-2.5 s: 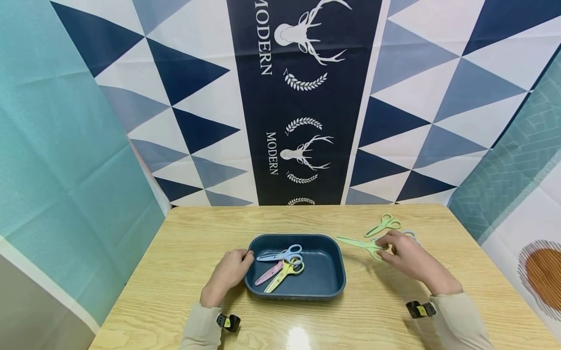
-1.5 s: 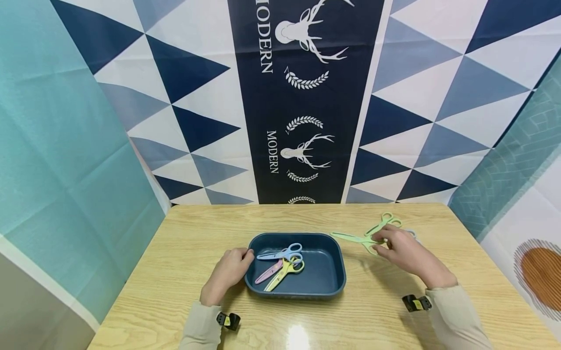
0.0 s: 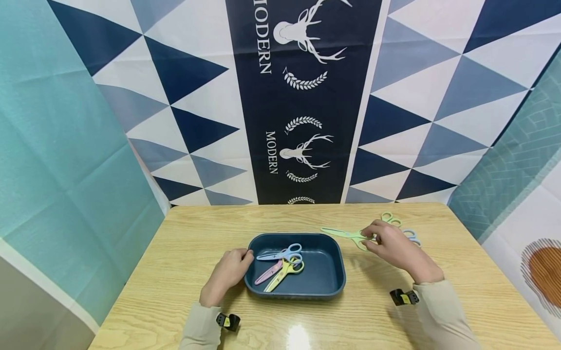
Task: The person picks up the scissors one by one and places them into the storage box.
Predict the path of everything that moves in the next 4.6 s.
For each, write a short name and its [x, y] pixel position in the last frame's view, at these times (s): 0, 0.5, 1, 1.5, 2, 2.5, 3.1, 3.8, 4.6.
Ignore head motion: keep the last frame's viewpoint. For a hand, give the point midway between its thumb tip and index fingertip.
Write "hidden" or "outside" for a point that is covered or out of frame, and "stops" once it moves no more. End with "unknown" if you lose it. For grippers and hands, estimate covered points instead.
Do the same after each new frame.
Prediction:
light green scissors: [350, 235] [347, 235] [344, 236] [341, 235] [337, 235] [333, 234] [326, 237] [319, 238] [313, 241]
right hand: [372, 239] [369, 239] [366, 240] [363, 240] [360, 239] [355, 238] [348, 239] [341, 241] [335, 243]

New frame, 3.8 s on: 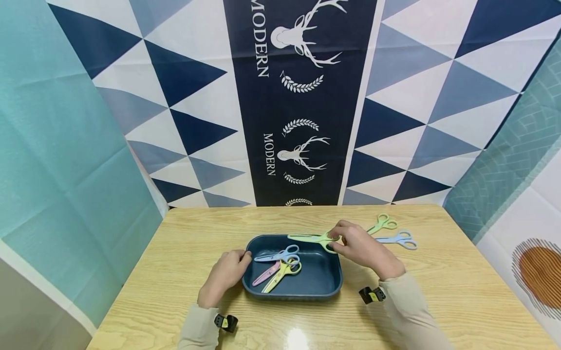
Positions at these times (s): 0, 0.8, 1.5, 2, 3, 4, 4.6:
light green scissors: [316, 239] [310, 242] [305, 242] [301, 241] [291, 247] [284, 251] [278, 256]
right hand: [337, 241] [331, 243] [326, 243] [322, 242] [311, 245] [302, 247] [297, 250]

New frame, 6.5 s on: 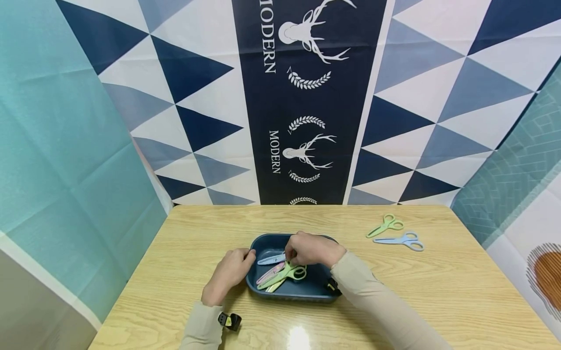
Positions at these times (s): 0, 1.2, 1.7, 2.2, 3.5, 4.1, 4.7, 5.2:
light green scissors: [283, 275] [294, 288] stops
right hand: [298, 264] [301, 245] [302, 241] [306, 239] [325, 232] [341, 227] [357, 223] [370, 223]

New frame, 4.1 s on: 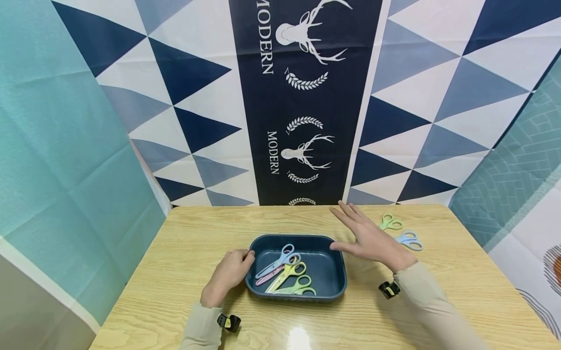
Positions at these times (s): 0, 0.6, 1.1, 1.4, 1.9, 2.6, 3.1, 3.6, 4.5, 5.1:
right hand: [340, 227] [356, 222] [368, 223] [372, 223] [380, 223] [390, 224] [400, 227] [410, 226] [420, 233] [420, 238]

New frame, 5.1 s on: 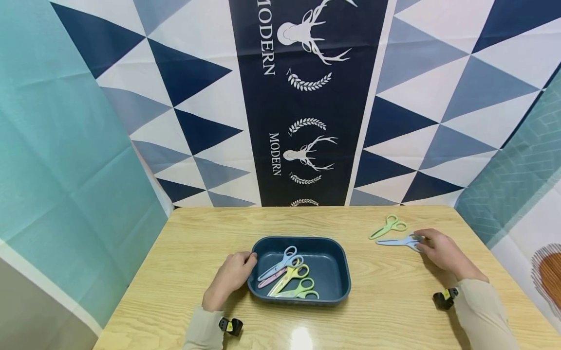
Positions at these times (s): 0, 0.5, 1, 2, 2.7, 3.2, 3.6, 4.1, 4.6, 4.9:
light blue scissors: [404, 242] [404, 243] [403, 242] [404, 245] [401, 246] [393, 243] [388, 240] [383, 235] [376, 233] [370, 231]
right hand: [424, 240] [423, 243] [424, 244] [426, 249] [420, 249] [412, 244] [409, 241] [403, 237] [396, 235] [390, 231]

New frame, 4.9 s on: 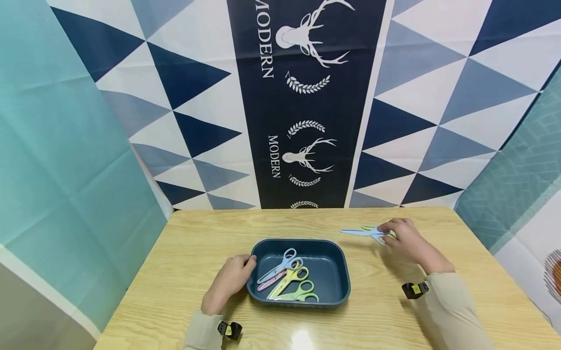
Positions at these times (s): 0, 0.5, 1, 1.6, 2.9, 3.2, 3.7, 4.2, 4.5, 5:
light blue scissors: [370, 233] [363, 230] [358, 230] [353, 231] [340, 233] [337, 235] [333, 236] [326, 233] [321, 234] [315, 236]
right hand: [390, 233] [383, 231] [379, 230] [374, 231] [362, 233] [359, 235] [356, 235] [347, 233] [342, 233] [335, 234]

